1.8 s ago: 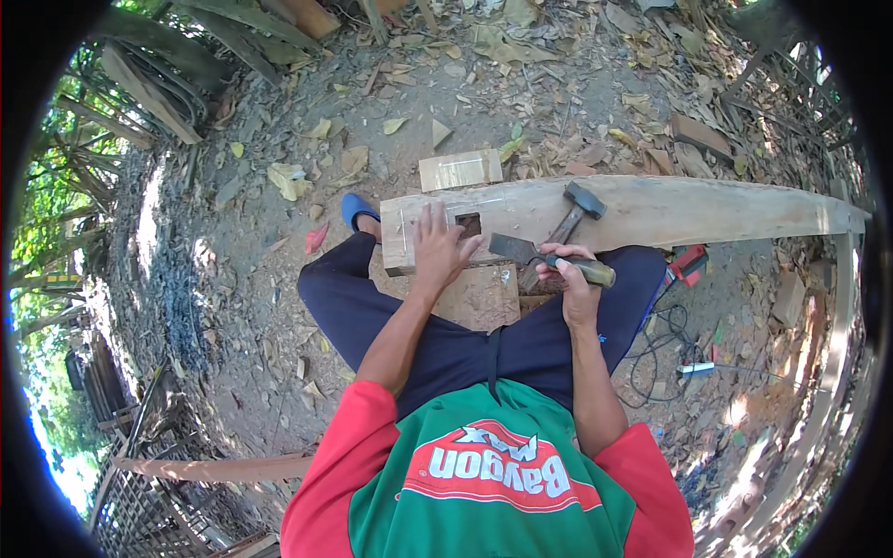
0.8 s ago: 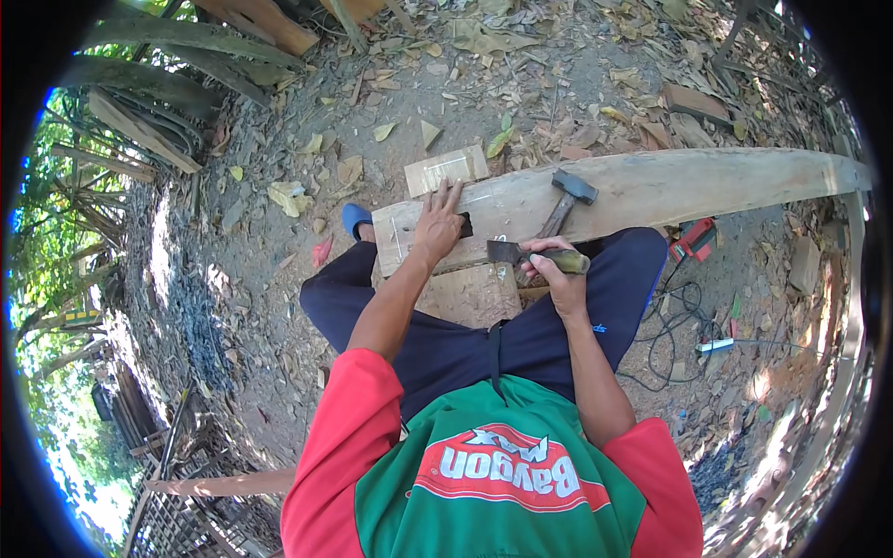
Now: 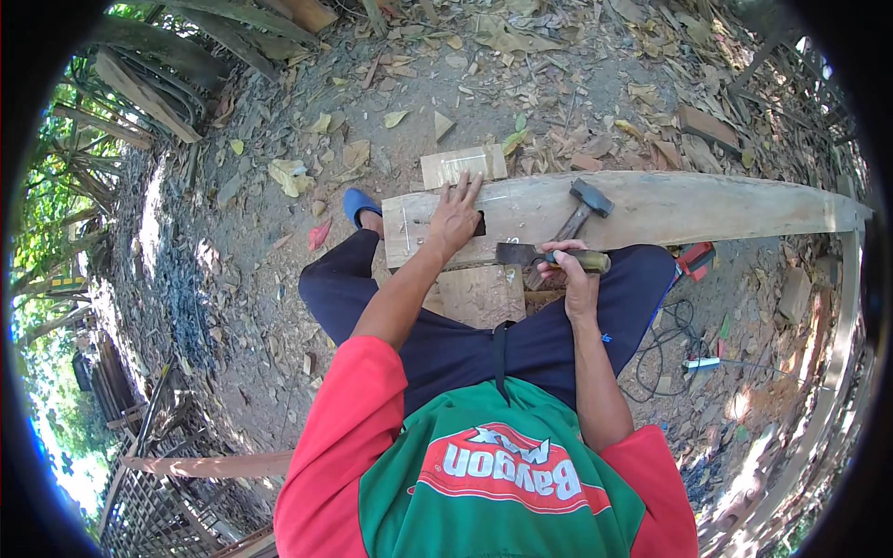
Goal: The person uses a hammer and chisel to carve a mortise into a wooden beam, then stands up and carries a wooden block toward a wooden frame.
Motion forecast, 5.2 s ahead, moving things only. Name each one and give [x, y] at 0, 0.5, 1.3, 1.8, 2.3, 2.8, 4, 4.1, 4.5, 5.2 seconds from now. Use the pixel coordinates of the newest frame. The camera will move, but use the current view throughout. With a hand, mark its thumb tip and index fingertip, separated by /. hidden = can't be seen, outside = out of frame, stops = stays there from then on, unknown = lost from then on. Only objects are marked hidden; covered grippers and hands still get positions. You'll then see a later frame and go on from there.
chisel with olive-green handle: [554, 258] [553, 255] [558, 257] [554, 259] [550, 263] [548, 256] [493, 207] [502, 205] [514, 210] [511, 227]
left hand: [477, 218]/[469, 219] [473, 224]/[474, 221] [388, 212]/[383, 228] [372, 215]/[371, 226] [363, 211]/[379, 220] [382, 218]/[410, 226] [399, 202]/[400, 211] [397, 202]/[399, 213] [392, 204]/[397, 217] [387, 201]/[389, 219]
right hand: [560, 252]/[556, 247] [559, 249]/[554, 245] [567, 245]/[562, 248] [544, 255]/[548, 252] [537, 260]/[542, 253] [563, 248]/[556, 247] [479, 207]/[483, 205] [483, 207]/[488, 204] [503, 208]/[505, 205] [494, 215]/[495, 216]

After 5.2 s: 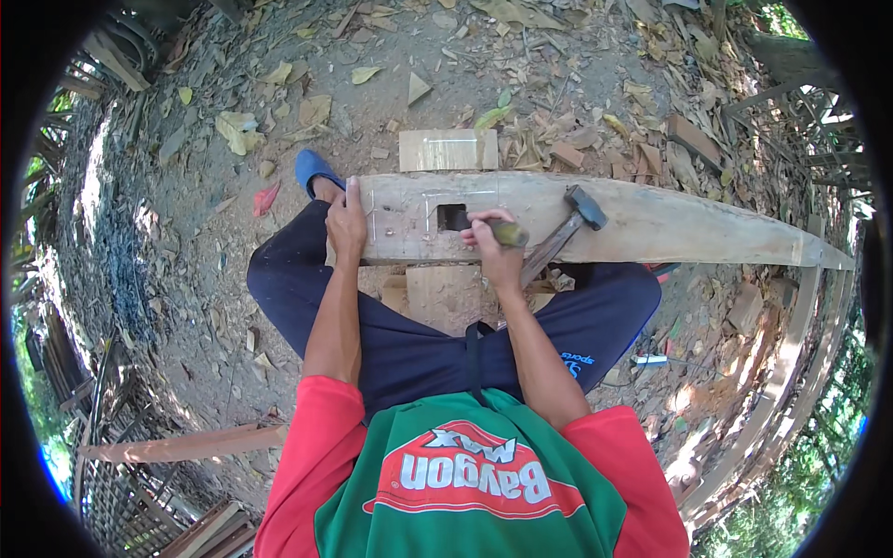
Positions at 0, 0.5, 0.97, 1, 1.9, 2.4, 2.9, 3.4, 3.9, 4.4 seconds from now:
right hand: [480, 214]/[480, 214] [488, 216]/[486, 213] [468, 217]/[470, 214] stops

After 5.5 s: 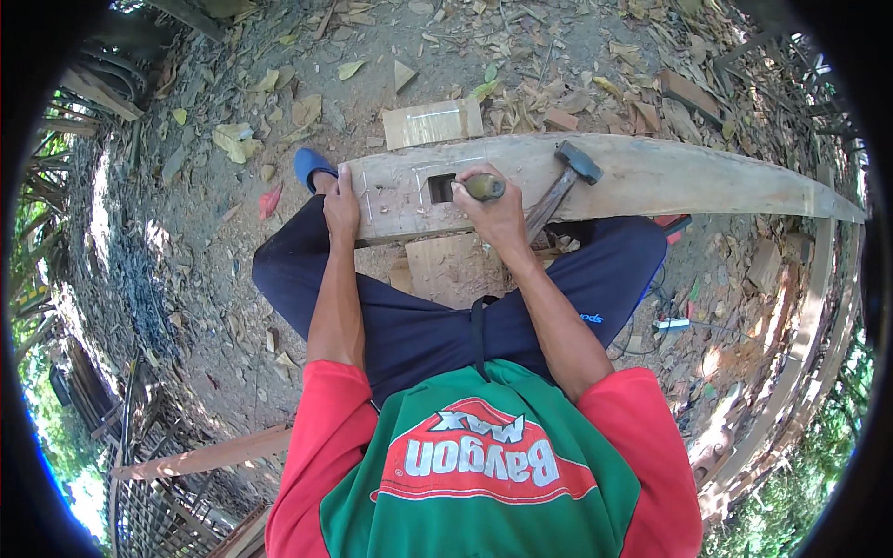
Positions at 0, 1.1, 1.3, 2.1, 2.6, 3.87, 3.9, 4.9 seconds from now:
chisel with olive-green handle: [480, 186] [475, 185] [480, 186] [473, 187] [475, 263] [403, 194] [404, 194] [412, 190]
small sledge hammer with wooden handle: [567, 179] [567, 179] [567, 179] [567, 179] [567, 179] [462, 305] [450, 314] [434, 251]
left hand: [344, 169]/[344, 181] [344, 166]/[345, 177] [344, 165]/[346, 177] [342, 167]/[342, 179] [476, 267]/[471, 228] [421, 202]/[421, 187] [423, 200]/[423, 186] [432, 197]/[430, 186]
right hand: [457, 190]/[464, 182] [457, 186]/[462, 181] [453, 187]/[461, 179] [453, 196]/[461, 181] [471, 285]/[472, 227] [468, 346]/[478, 313] [453, 356]/[464, 322] [444, 297]/[461, 272]

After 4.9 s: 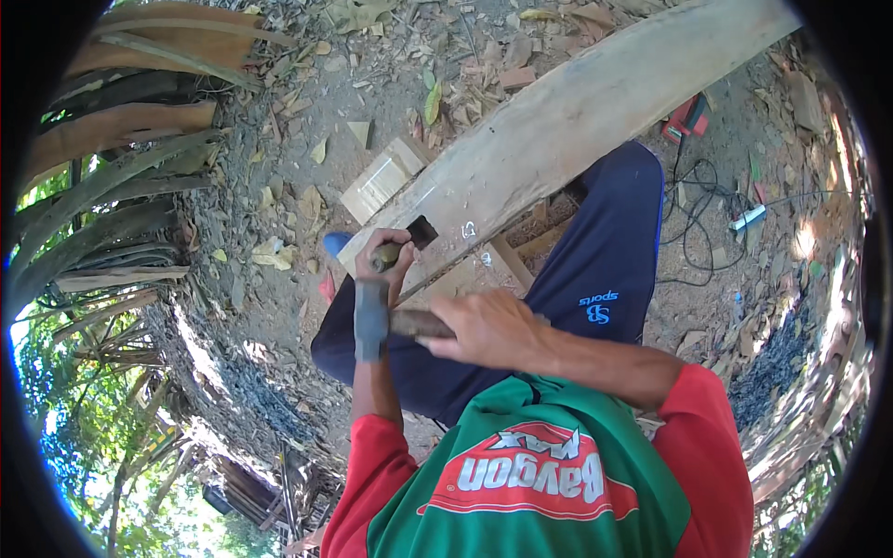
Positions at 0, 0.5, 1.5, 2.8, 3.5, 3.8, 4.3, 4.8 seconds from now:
chisel with olive-green handle: [391, 251] [393, 251] [313, 273] [423, 241] [398, 206] [410, 219] [422, 208] [364, 205]
small sledge hammer with wooden handle: [393, 321] [330, 442] [523, 302] [404, 267] hidden hidden [446, 221] [531, 286]
left hand: [411, 246]/[404, 238] [414, 246]/[409, 240] [327, 249]/[300, 251] [443, 215]/[433, 211] [428, 198]/[417, 206] [441, 204]/[428, 213] [436, 199]/[427, 188] [376, 189]/[377, 192]
right hand: [436, 343]/[447, 311] [397, 458]/[405, 412] [542, 333]/[570, 318] [443, 272]/[445, 244] outside outside [479, 251]/[486, 237] [544, 318]/[556, 317]

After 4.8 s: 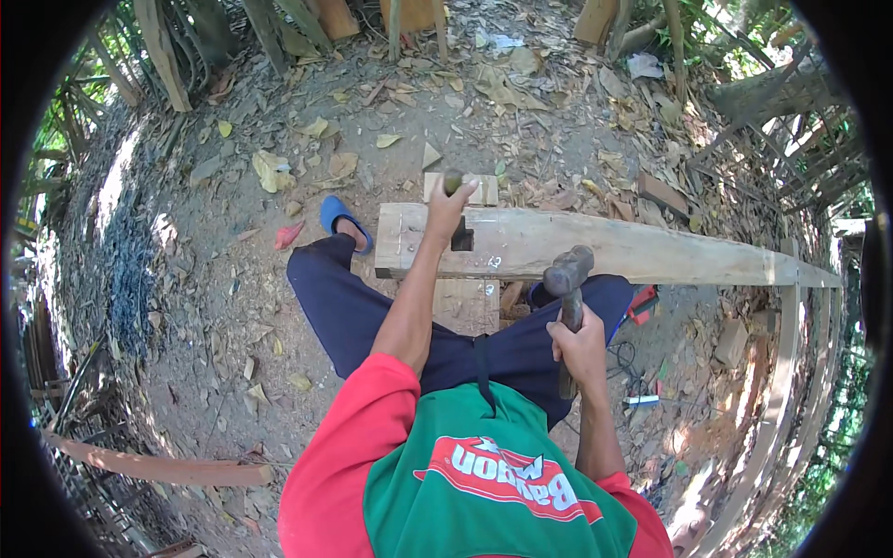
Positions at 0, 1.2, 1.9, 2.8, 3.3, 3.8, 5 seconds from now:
chisel with olive-green handle: [452, 188] [476, 236] [470, 195] [466, 226] [457, 221] [445, 224] [597, 304]
small sledge hammer with wooden handle: [569, 290] [551, 205] [574, 263] [501, 220] [561, 239] [521, 253] [525, 238]
left hand: [474, 186]/[466, 190] [498, 235]/[489, 227] [494, 200]/[483, 187] [479, 232]/[475, 213] [471, 234]/[468, 214] [464, 236]/[458, 220] [641, 495]/[671, 484]
right hand: [553, 324]/[561, 326] [538, 243]/[548, 225] [557, 293]/[559, 284] [505, 254]/[514, 243] [526, 255]/[537, 235] [508, 263]/[510, 270] [589, 320]/[602, 320]

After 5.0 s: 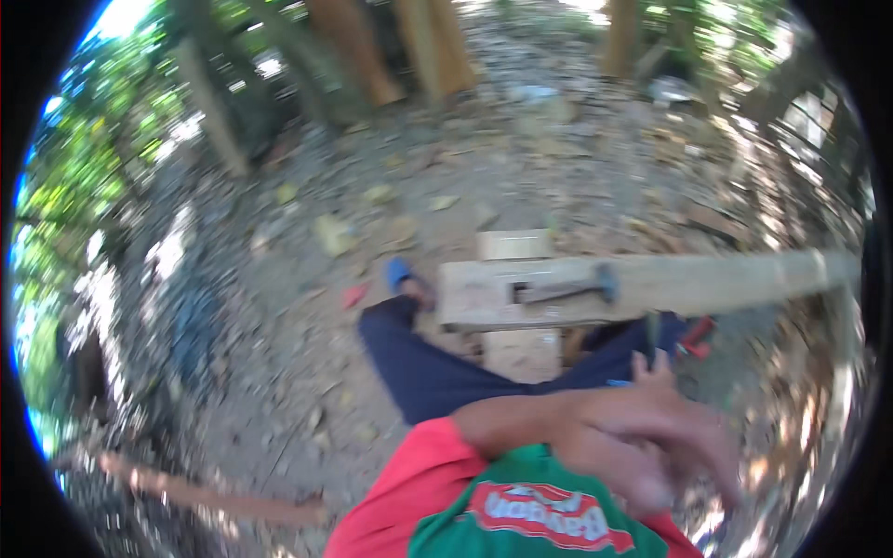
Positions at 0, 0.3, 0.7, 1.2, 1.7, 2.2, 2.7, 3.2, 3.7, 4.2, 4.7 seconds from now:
chisel with olive-green handle: [653, 342] [659, 344] [664, 344] [664, 342] [664, 341] [661, 339] [622, 322] [588, 292] [604, 264] [557, 213] [555, 226]
small sledge hammer with wooden handle: [583, 286] [583, 286] [583, 286] [583, 286] [583, 286] [583, 286] [583, 286] [583, 286] [588, 268] [548, 211] [519, 231]
left hand: [652, 484]/[693, 483] [686, 514]/[729, 512] [761, 466]/[754, 434] [778, 447]/[765, 432] [766, 452]/[751, 439] [701, 409]/[722, 430] [497, 356]/[493, 353] [504, 344]/[497, 344] [451, 288]/[442, 295] [457, 316]/[448, 320] [461, 322]/[448, 330]
right hand: [646, 358]/[660, 356] [649, 349]/[665, 346] [653, 349]/[665, 348] [652, 351]/[664, 350] [652, 348]/[661, 349] [651, 349]/[662, 349] [612, 316]/[614, 314] [576, 275]/[576, 293] [581, 274]/[581, 278] [550, 221]/[565, 233] [556, 238]/[568, 238]

